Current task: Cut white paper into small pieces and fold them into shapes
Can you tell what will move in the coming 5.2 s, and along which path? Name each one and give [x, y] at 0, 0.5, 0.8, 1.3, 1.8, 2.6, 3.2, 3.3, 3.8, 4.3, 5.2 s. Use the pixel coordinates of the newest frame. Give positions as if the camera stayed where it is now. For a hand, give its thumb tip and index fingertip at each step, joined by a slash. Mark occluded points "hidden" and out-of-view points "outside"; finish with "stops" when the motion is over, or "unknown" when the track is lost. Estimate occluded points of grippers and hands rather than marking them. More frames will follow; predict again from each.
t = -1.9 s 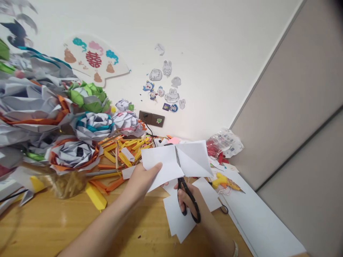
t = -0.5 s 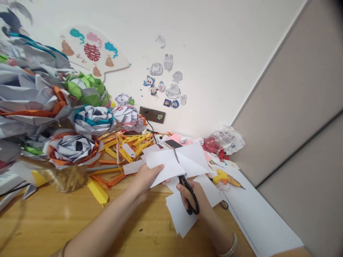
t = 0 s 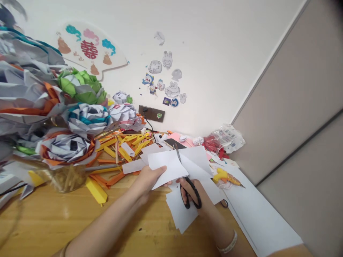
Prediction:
black-handled scissors: [185, 178] [184, 179] [186, 178] [184, 180] [191, 174] [197, 176] [204, 176] stops
stack of white paper: [167, 166] [166, 167] [168, 167] [167, 168] [164, 165] [167, 169] [171, 188] [173, 188] [172, 183] stops
left hand: [169, 167]/[170, 168] [168, 167]/[169, 168] [169, 169]/[171, 169] [169, 170]/[171, 168] [163, 162]/[164, 160] [169, 165]/[168, 163] [172, 177]/[178, 186] [175, 186]/[176, 191] [174, 177]/[175, 187] [176, 180]/[175, 186] [176, 176]/[168, 186]
right hand: [179, 177]/[185, 199] [177, 181]/[185, 199] [178, 177]/[186, 196] [177, 181]/[185, 195] [189, 173]/[185, 181] [183, 169]/[180, 163] [180, 175]/[178, 177] [181, 173]/[177, 174] [180, 171]/[176, 164] [180, 169]/[176, 162] [178, 171]/[178, 172]

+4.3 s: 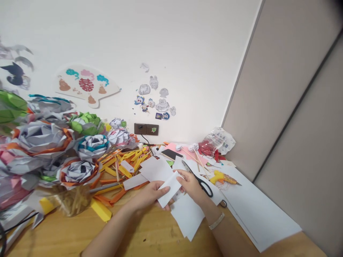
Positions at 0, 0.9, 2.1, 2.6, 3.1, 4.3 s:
stack of white paper: [169, 189] [171, 191] [170, 193] [167, 189] [168, 179] [163, 180]
left hand: [172, 187]/[173, 194] [172, 184]/[166, 195] [169, 183]/[165, 190] [164, 175]/[159, 183] [159, 170]/[168, 173] [164, 179]/[165, 179]
right hand: [176, 177]/[173, 171] [175, 179]/[175, 180] [173, 182]/[174, 186] [173, 181]/[178, 190] [174, 176]/[176, 185] [165, 188]/[167, 191]

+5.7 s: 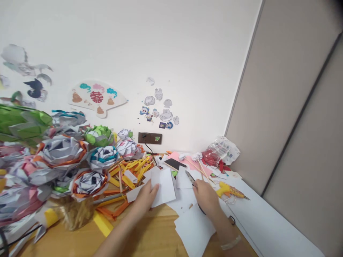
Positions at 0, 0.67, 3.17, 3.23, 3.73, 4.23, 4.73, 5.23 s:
black-handled scissors: [195, 184] [197, 187] hidden hidden [181, 187] stops
stack of white paper: [163, 187] [161, 167] [174, 163] [175, 163] [176, 162] [176, 162] [177, 163] [178, 164]
left hand: [158, 183]/[159, 181] [154, 164]/[155, 162] [167, 161]/[168, 161] [168, 162]/[168, 162] [169, 161]/[169, 160] [170, 160]/[169, 158] [170, 161]/[170, 160] [170, 161]/[171, 161]
right hand: [195, 189]/[195, 192] [205, 201]/[199, 191] unknown

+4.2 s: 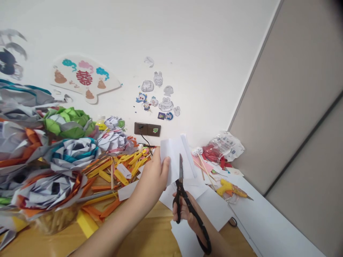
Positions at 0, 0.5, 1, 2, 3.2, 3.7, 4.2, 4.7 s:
right hand: [183, 197]/[173, 198] [183, 197]/[171, 199] [181, 198]/[171, 199] [182, 199]/[171, 200] [178, 216]/[173, 203] [178, 219]/[176, 205] [175, 216]/[178, 206] [174, 216]/[176, 206]

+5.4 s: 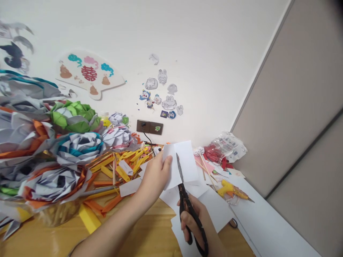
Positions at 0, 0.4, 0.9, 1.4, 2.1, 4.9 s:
black-handled scissors: [184, 196] [183, 196] [188, 192] [187, 195] [186, 196] [172, 194]
stack of white paper: [177, 164] [177, 165] [177, 174] [176, 174] [175, 174] hidden
left hand: [170, 155]/[172, 159] [170, 156]/[172, 159] [176, 163]/[178, 167] [175, 164]/[178, 165] [175, 166]/[178, 167] unknown
right hand: [180, 210]/[178, 206] [177, 211]/[178, 208] [188, 200]/[178, 201] [183, 202]/[179, 202] [180, 200]/[179, 205] [165, 201]/[165, 209]

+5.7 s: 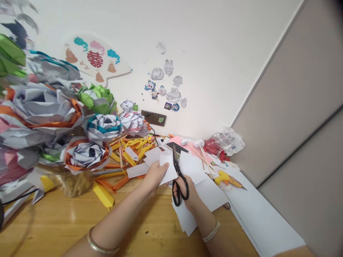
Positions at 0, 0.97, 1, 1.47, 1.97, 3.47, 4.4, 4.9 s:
black-handled scissors: [178, 173] [207, 177] [208, 176] [210, 180] stops
stack of white paper: [168, 168] [149, 163] [149, 163] [150, 169] [152, 170] [153, 167] [153, 194] [153, 194]
large white paper offcuts: [196, 178] [196, 178] [196, 178] [196, 178] [196, 178] [196, 178] [183, 171] [179, 172]
small white paper offcuts: [189, 167] [189, 167] [189, 167] [177, 164] [180, 164] [160, 172] hidden hidden
left hand: [170, 163]/[170, 166] [143, 152]/[152, 153] [144, 152]/[152, 153] [151, 157]/[154, 160] [155, 160]/[155, 161] [159, 158]/[154, 157] [159, 171]/[162, 170] [167, 178]/[167, 166]
right hand: [172, 174]/[172, 183] [213, 179]/[212, 180] [212, 177]/[210, 177] [161, 176]/[170, 170] [175, 170]/[170, 170] [160, 176]/[158, 175] [186, 171]/[195, 160] [185, 170]/[187, 157]

